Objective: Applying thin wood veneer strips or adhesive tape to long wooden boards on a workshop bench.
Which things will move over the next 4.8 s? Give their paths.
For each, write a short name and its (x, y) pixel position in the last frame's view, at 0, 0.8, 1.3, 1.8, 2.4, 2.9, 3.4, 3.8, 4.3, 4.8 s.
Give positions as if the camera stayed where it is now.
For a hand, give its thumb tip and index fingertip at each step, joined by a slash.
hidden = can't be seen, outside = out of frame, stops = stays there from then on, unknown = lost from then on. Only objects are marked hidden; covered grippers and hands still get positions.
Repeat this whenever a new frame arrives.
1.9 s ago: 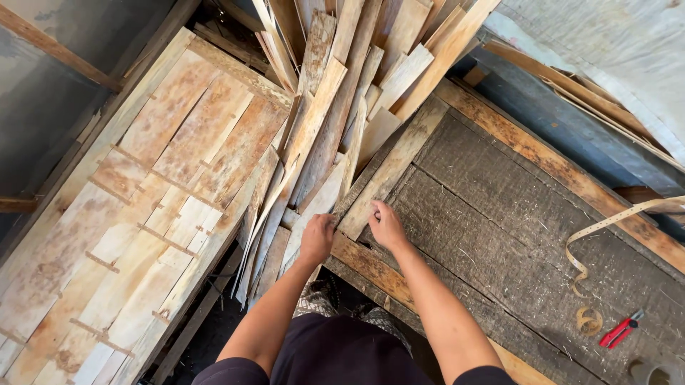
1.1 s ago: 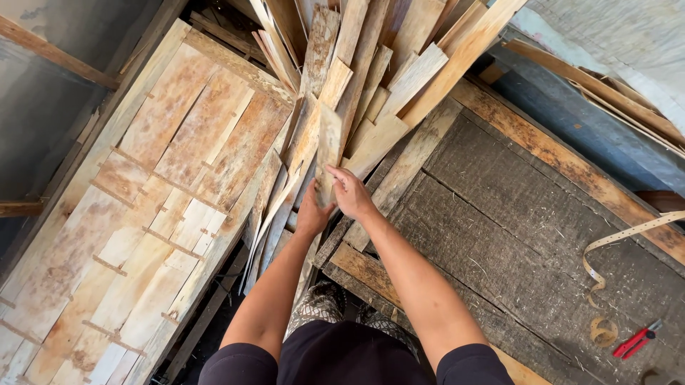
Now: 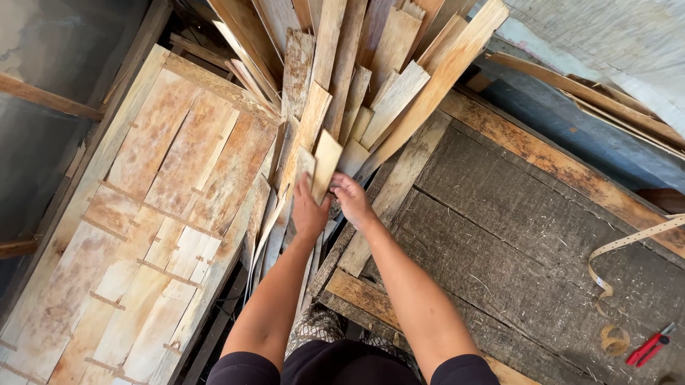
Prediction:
pale cream veneer strip: (323, 173) (318, 170) (349, 175) (365, 179) (346, 187) (345, 184) (350, 187) (358, 184) (346, 171) (365, 160)
veneer strip with reddish stain: hidden hidden (359, 121) (359, 121) (359, 121) (359, 121) (354, 132) (365, 134) (361, 136) (400, 95)
short grey-white veneer strip: (302, 192) (295, 201) (290, 206) stops
left hand: (328, 199)/(303, 172) (319, 201)/(310, 196) (350, 203)/(336, 195) (363, 206)/(339, 165) (343, 194)/(333, 167) (343, 197)/(336, 167) (355, 203)/(335, 164) (363, 196)/(333, 154) (349, 184)/(332, 159) (352, 162)/(330, 133)
right hand: (337, 189)/(329, 177) (347, 181)/(345, 168) (367, 169)/(367, 164) (370, 172)/(375, 176) (380, 147)/(359, 149) (357, 134)/(350, 123) (364, 148)/(355, 141) (366, 163)/(371, 151) (336, 216)/(337, 186) (340, 182)/(340, 199)

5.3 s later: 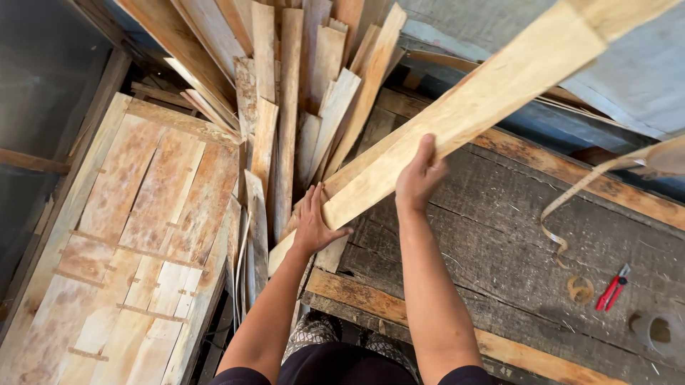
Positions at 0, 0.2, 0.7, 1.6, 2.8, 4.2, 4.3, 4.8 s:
pale cream veneer strip: (428, 144) (484, 162) (543, 215) (541, 213) (538, 243) (505, 248) (499, 249) (513, 269)
veneer strip with reddish stain: (396, 141) (446, 151) (543, 195) hidden hidden (470, 250) (492, 236) (492, 236)
tan veneer strip: hidden hidden hidden hidden hidden (425, 249) (457, 239) (457, 239)
left hand: (353, 233)/(318, 183) (374, 222)/(348, 170) (423, 199)/(437, 170) (412, 198)/(431, 170) (479, 228)/(499, 200) (451, 257)/(448, 222) (455, 261)/(452, 222) (450, 275)/(447, 241)
right hand: (429, 138)/(412, 159) (530, 152)/(508, 144) (655, 242)/(637, 222) (555, 221)/(537, 216) (554, 242)/(536, 237) (538, 274)/(538, 260) (527, 275)/(524, 264) (505, 292)/(501, 281)

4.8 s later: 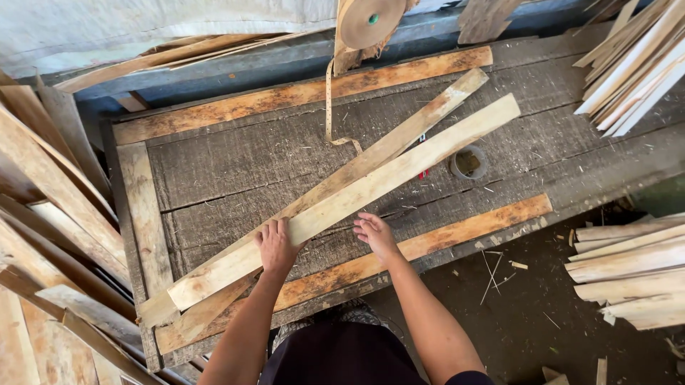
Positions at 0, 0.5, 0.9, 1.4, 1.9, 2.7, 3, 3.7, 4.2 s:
pale cream veneer strip: (349, 200) (396, 220) (461, 229) (497, 221) (491, 217) (537, 168) (539, 161) (508, 196) (484, 211)
left hand: (309, 242)/(284, 218) (351, 255)/(327, 225) (406, 257)/(396, 224) (419, 252)/(418, 229) (424, 248)/(418, 227) (462, 240)/(455, 239) (455, 243)/(451, 241) (405, 234)/(403, 232) (392, 241)/(387, 240)
right hand: (362, 221)/(358, 215) (398, 230)/(393, 234) (457, 232)/(453, 236) (479, 228)/(475, 231) (481, 221)/(476, 224) (528, 181)/(519, 176) (508, 179)/(499, 178) (533, 189)/(501, 180) (531, 191)/(511, 185)

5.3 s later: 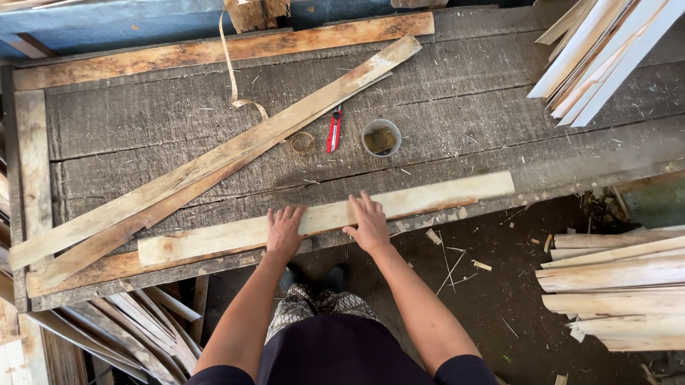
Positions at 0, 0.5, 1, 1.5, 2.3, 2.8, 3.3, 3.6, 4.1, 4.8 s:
pale cream veneer strip: (330, 217) (347, 212) (340, 196) (333, 191) (322, 192) stops
veneer strip with reddish stain: (227, 154) (227, 154) (227, 154) (227, 154) (198, 162) (210, 165) (223, 163) (265, 173) (367, 183) (420, 189)
left hand: (304, 238)/(304, 205) (300, 237)/(297, 206) (293, 225)/(288, 196) (284, 204)/(275, 186) (215, 176)/(201, 153) (216, 179)/(214, 170) (228, 175)/(225, 167) (286, 192)/(273, 165) (363, 205)/(356, 176) (374, 213)/(364, 188)
right hand: (342, 233)/(352, 196) (352, 227)/(351, 196) (346, 212)/(342, 181) (334, 207)/(334, 171) (265, 178)/(267, 160) (249, 176)/(244, 145) (269, 173)/(250, 142) (318, 176)/(301, 151) (378, 201)/(372, 168) (420, 205)/(421, 174)

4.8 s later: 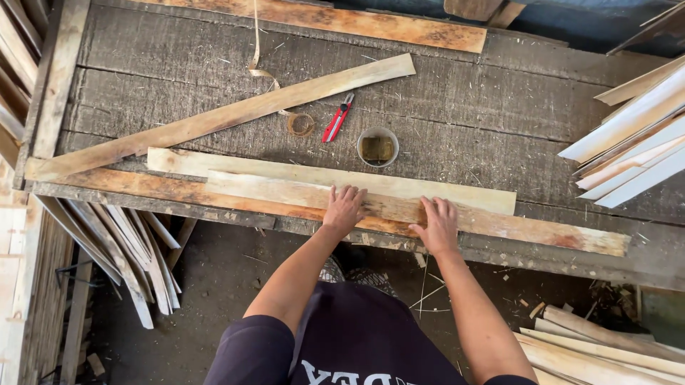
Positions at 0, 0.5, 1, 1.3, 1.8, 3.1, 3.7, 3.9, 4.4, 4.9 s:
veneer strip with reddish stain: (412, 212) (404, 208) (411, 215) (438, 227) (479, 238) (591, 250) (597, 250) (606, 248) (653, 258) (678, 265)
left hand: (364, 218)/(364, 189) (368, 217)/(372, 190) (374, 225)/(380, 196) (390, 224)/(392, 204) (432, 224)/(428, 220) (466, 224)/(461, 221) (476, 226)/(475, 224) (483, 227)/(482, 224) (519, 231)/(517, 229) (533, 235)/(535, 232)
right hand: (410, 228)/(424, 197) (390, 221)/(399, 192) (399, 230)/(408, 201) (424, 240)/(434, 214) (486, 236)/(489, 229) (510, 233)/(514, 224) (508, 232)/(514, 229) (515, 233)/(523, 230) (551, 239)/(558, 234) (573, 243)/(578, 238)

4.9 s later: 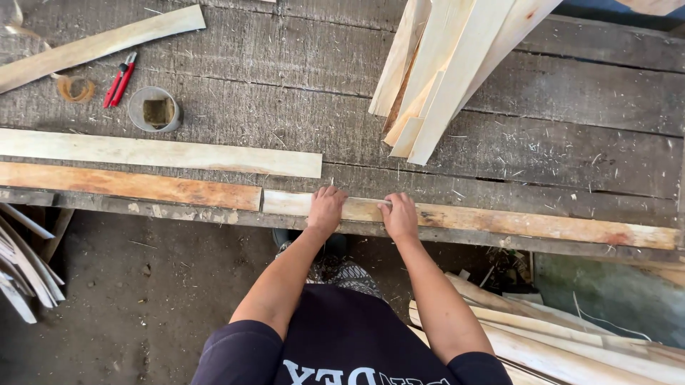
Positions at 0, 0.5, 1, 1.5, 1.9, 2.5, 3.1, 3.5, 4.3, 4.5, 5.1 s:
veneer strip with reddish stain: (466, 219) (471, 218) (471, 218) (456, 213) (452, 209) (449, 213) (447, 230) (447, 223) stops
left hand: (342, 199)/(346, 196) (327, 207)/(320, 191) (306, 203)/(308, 200) (276, 190)/(268, 192) (281, 203)/(269, 209) (279, 203)/(269, 202) (278, 203)/(278, 197) (278, 203)/(271, 204) (278, 196)/(280, 200) (277, 194)/(280, 195) (277, 189)/(283, 191)
right hand: (380, 205)/(387, 199) (378, 202)/(384, 197) (332, 203)/(329, 187) (319, 191)/(323, 191) (319, 191)/(323, 190) (285, 203)/(294, 196) (287, 208)/(289, 202) (288, 206)/(290, 198) (283, 199)/(289, 193) (282, 196)/(290, 192) (284, 190)/(290, 186)

